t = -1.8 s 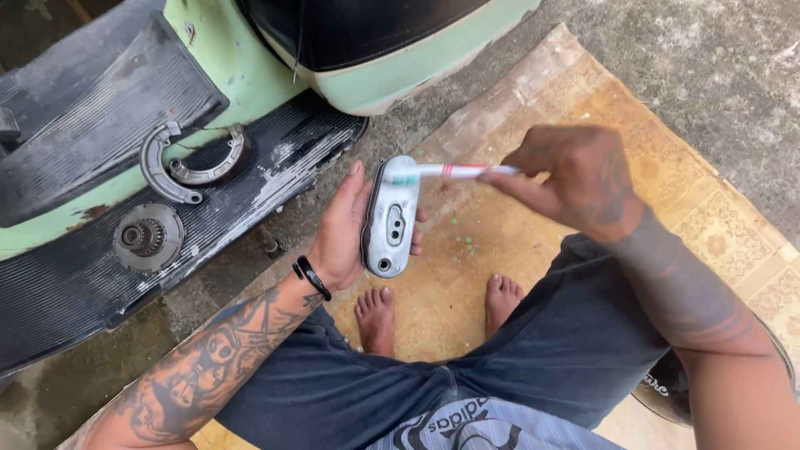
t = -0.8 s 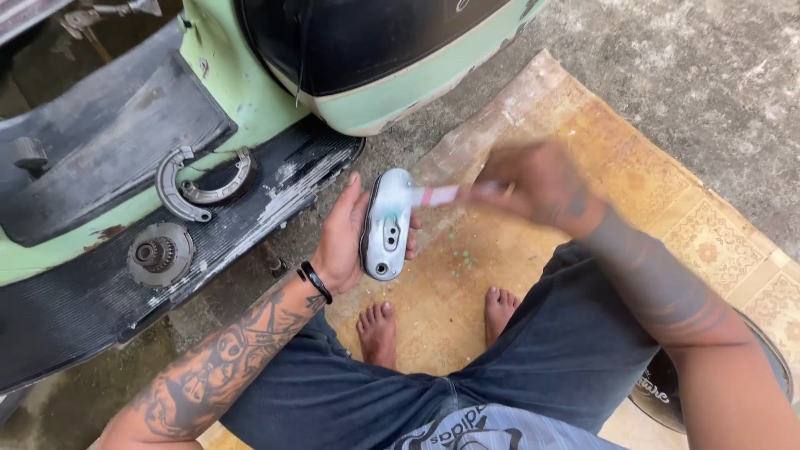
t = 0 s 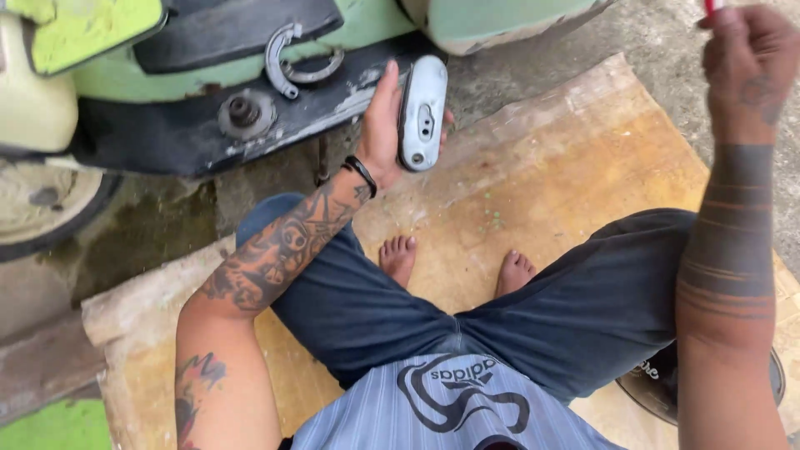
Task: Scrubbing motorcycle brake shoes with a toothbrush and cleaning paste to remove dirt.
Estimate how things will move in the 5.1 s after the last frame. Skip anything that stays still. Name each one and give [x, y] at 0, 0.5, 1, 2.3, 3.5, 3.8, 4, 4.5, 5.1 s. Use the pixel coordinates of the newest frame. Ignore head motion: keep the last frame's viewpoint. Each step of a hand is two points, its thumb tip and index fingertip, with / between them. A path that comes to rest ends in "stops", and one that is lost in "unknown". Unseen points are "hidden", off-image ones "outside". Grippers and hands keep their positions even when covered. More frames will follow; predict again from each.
oval metal air filter: [422, 114] [365, 115] [471, 81] [497, 26] [512, 16] [514, 24] [515, 29] [519, 35] [522, 39]
red and white toothbrush: [712, 6] [679, 16] [631, 30] [575, 53] [632, 26] [626, 30] [621, 37] [639, 32] [638, 39]
left hand: [387, 67]/[441, 85] [331, 80]/[394, 82] [448, 43]/[492, 54] outside outside outside outside outside outside

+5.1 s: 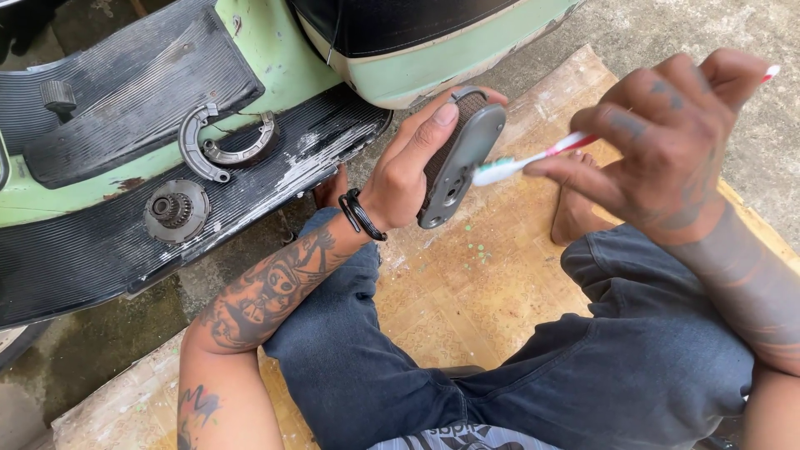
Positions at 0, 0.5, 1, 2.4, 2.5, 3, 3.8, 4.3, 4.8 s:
red and white toothbrush: [585, 138] [576, 145] [579, 143] [574, 138] [582, 128] [585, 123] [572, 132] [572, 128] [574, 124]
left hand: [445, 112]/[500, 101] [450, 115]/[501, 102] [444, 111]/[497, 98] [440, 109]/[492, 99] [438, 109]/[492, 99] [436, 108]/[494, 100] [439, 103]/[507, 116] [433, 102]/[501, 117] [426, 101]/[494, 116]
right hand: [520, 155]/[578, 127] [517, 161]/[571, 126] [517, 152]/[576, 120] [509, 148]/[576, 129] [512, 150]/[578, 127] [517, 151]/[579, 125] [521, 154]/[566, 133] [512, 156]/[560, 126] [512, 155]/[562, 124]

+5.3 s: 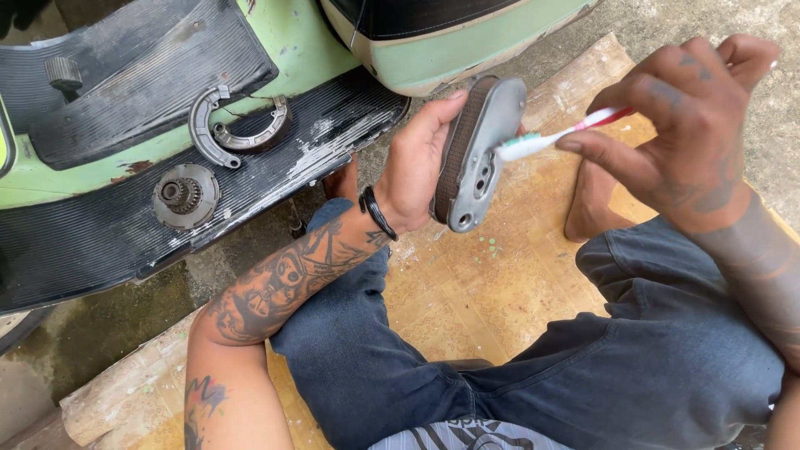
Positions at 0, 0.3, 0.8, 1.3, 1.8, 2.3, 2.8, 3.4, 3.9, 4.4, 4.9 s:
red and white toothbrush: [609, 115] [607, 114] [582, 138] [573, 155] [580, 144] [602, 119] [606, 116] [602, 120] [614, 105] [611, 112] [590, 135]
left hand: [450, 95]/[514, 105] [456, 98]/[514, 97] [467, 104]/[503, 100] [475, 108]/[500, 92] [478, 117]/[497, 103] [482, 122]/[501, 106] [486, 123]/[502, 108] stops
right hand: [543, 151]/[593, 124] [542, 150]/[586, 122] [531, 164]/[573, 132] [526, 168]/[568, 139] [522, 167]/[575, 135] [537, 154]/[583, 124] [546, 145]/[590, 121] [540, 143]/[586, 110] [553, 133]/[595, 104] [551, 143]/[594, 117] [547, 152]/[584, 125]

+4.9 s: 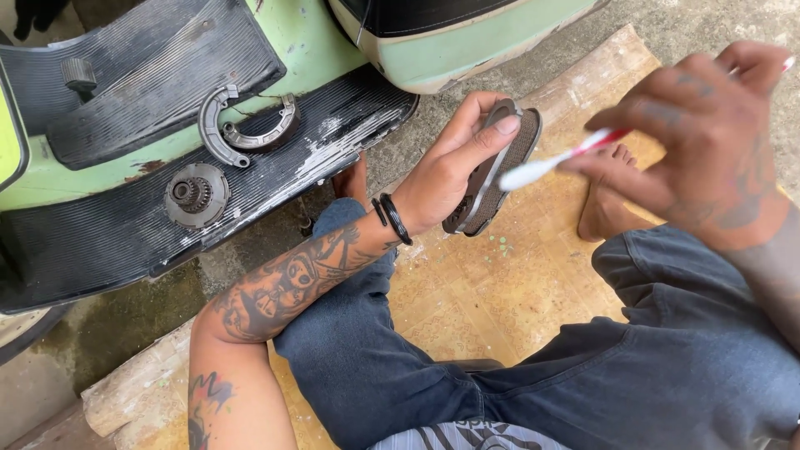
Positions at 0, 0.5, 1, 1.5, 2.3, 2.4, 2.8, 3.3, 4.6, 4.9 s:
oval metal air filter: [494, 169] [495, 169] [491, 170] [492, 172] [494, 170] [492, 167] [498, 170] [498, 172] [482, 282] [454, 345]
red and white toothbrush: [610, 136] [600, 149] [614, 130] [636, 101] [609, 123] [613, 117] [592, 153] [603, 149] [599, 243] [575, 268]
left hand: [501, 124]/[518, 113] [505, 128]/[519, 116] [499, 126]/[518, 121] [505, 132]/[522, 119] [493, 118]/[520, 121] [491, 117]/[518, 119] [498, 119]/[520, 122] [496, 119]/[518, 122] [472, 249]/[503, 211] [434, 320]/[465, 279]
right hand: [563, 154]/[604, 126] [557, 165]/[595, 128] [564, 149]/[602, 117] [582, 141]/[614, 107] [571, 149]/[598, 117] [567, 146]/[595, 113] [560, 172]/[581, 134] [561, 169]/[589, 130] [597, 235]/[632, 204] unknown

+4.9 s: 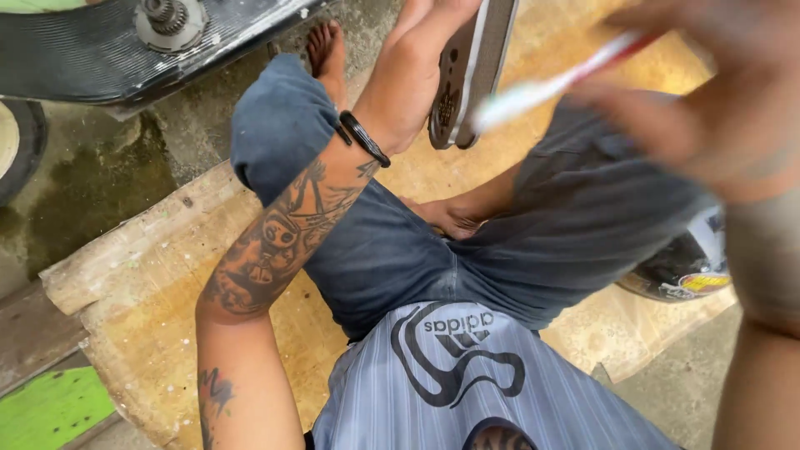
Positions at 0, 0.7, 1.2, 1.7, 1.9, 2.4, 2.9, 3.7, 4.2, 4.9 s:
oval metal air filter: [472, 65] [460, 100] [453, 128] [440, 139] [438, 146] stops
red and white toothbrush: [584, 32] [532, 97] [517, 113] [496, 122] [474, 141] [492, 126] [478, 133] [486, 133] [492, 127] [477, 142]
left hand: [459, 5]/outside [448, 58]/[466, 44] [453, 96]/[457, 101] [441, 115]/[444, 117] [438, 122]/[442, 123] stops

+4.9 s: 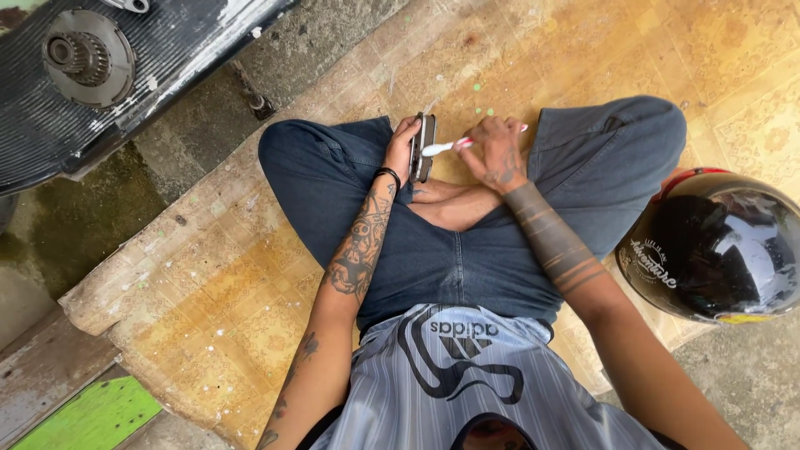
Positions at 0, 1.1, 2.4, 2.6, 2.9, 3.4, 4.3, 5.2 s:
oval metal air filter: [422, 148] [421, 145] [463, 121] stops
red and white toothbrush: [469, 141] [470, 135] [485, 122] stops
left hand: [419, 121]/[423, 119] [418, 118]/[422, 116] [308, 70]/[256, 41] [300, 65]/[247, 39] [303, 66]/[247, 40] [309, 69]/[273, 43] [306, 58]/[250, 38] [326, 56]/[267, 33]

